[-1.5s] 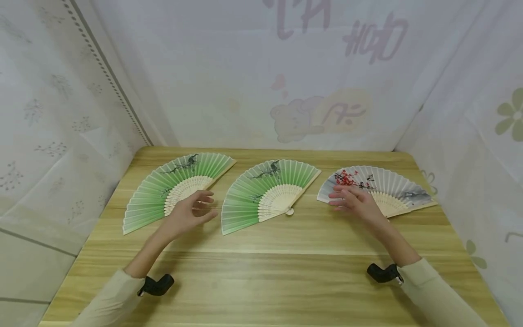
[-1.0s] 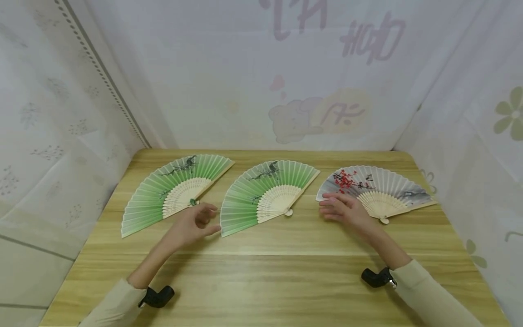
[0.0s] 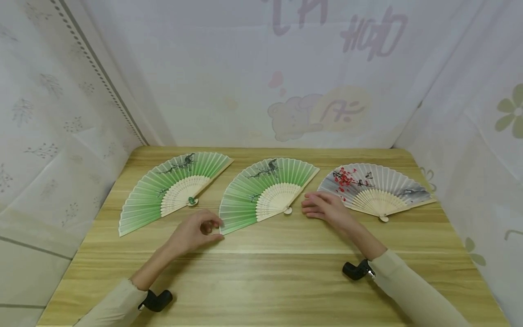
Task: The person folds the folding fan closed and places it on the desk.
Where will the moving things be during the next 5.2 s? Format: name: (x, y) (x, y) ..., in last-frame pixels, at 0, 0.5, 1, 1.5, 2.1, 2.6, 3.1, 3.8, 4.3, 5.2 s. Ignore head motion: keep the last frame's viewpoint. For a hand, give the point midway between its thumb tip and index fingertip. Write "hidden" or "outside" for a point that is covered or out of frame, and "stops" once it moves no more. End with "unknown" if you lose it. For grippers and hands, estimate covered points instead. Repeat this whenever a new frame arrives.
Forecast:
left hand: (216, 234) (216, 234) (212, 235) (212, 235) (211, 235) (211, 235) (211, 234) (211, 232) (211, 227) (210, 225)
right hand: (301, 197) (299, 197) (296, 197) (293, 201) (288, 199) stops

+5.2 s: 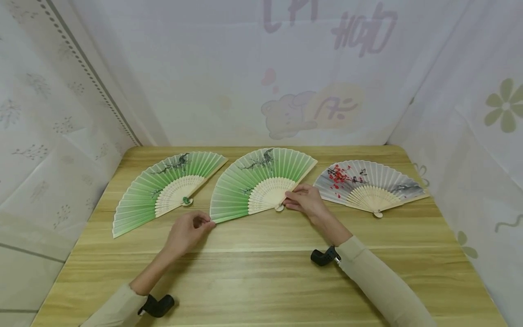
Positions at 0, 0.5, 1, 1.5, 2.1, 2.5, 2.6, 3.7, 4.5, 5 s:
green folding fan: (261, 180) (263, 173) (268, 167) (274, 162) (274, 156) (275, 151) (275, 151) (270, 155) (269, 160) (268, 163)
left hand: (205, 224) (196, 204) (198, 192) (203, 180) (202, 169) (203, 163) (203, 162) (205, 154) (209, 152) (215, 152)
right hand: (282, 193) (280, 192) (285, 189) (289, 187) (289, 183) (290, 177) (289, 176) (283, 179) (280, 181) (278, 182)

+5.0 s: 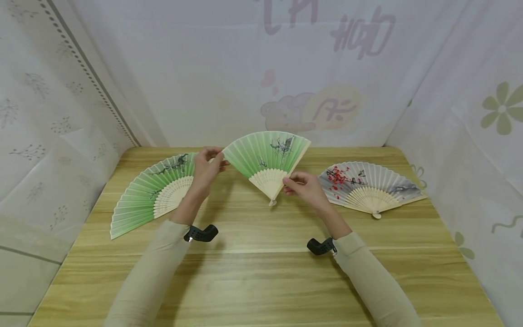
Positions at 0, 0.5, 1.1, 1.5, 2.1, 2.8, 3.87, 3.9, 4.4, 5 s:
left hand: (215, 152) (216, 152) (218, 153) (224, 150) (230, 149) (232, 147) (235, 147) stops
right hand: (277, 183) (276, 183) (274, 185) (274, 186) (272, 186) (271, 187) (268, 187) stops

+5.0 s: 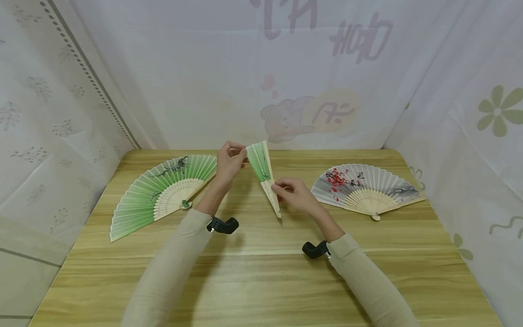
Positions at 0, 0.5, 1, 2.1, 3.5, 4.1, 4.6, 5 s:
green folding fan: (263, 174) (262, 176) (263, 178) (262, 182) (269, 183) (269, 187) (268, 188) (266, 190)
left hand: (238, 149) (239, 151) (241, 151) (243, 153) (258, 190) (258, 193) stops
right hand: (266, 189) (263, 191) (262, 192) (261, 196) (263, 197) (264, 201) (264, 202) (266, 198)

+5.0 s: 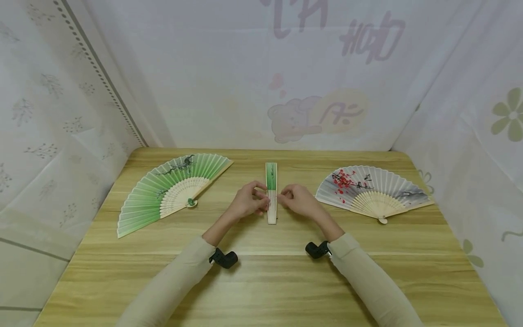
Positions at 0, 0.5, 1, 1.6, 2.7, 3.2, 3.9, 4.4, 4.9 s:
left hand: (262, 196) (266, 194) (283, 192) (307, 193) (316, 198) (310, 195) (263, 192) (213, 193) (180, 201)
right hand: (272, 198) (276, 194) (297, 189) (328, 190) (347, 194) (340, 194) (296, 184) (255, 182) (229, 185)

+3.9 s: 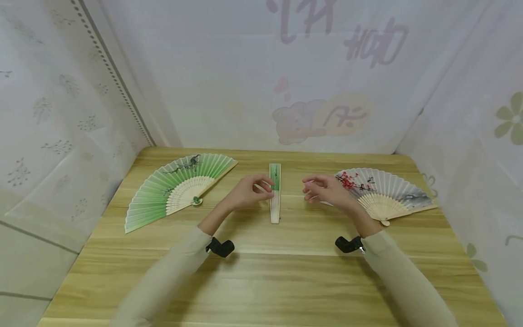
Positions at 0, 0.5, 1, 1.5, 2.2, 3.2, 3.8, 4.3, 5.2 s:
left hand: (267, 191) (218, 191) (186, 198) (160, 206) (130, 225) (115, 231) stops
right hand: (299, 184) (259, 182) (234, 184) (223, 186) (212, 188) (207, 191) (205, 192) (199, 191) (197, 191)

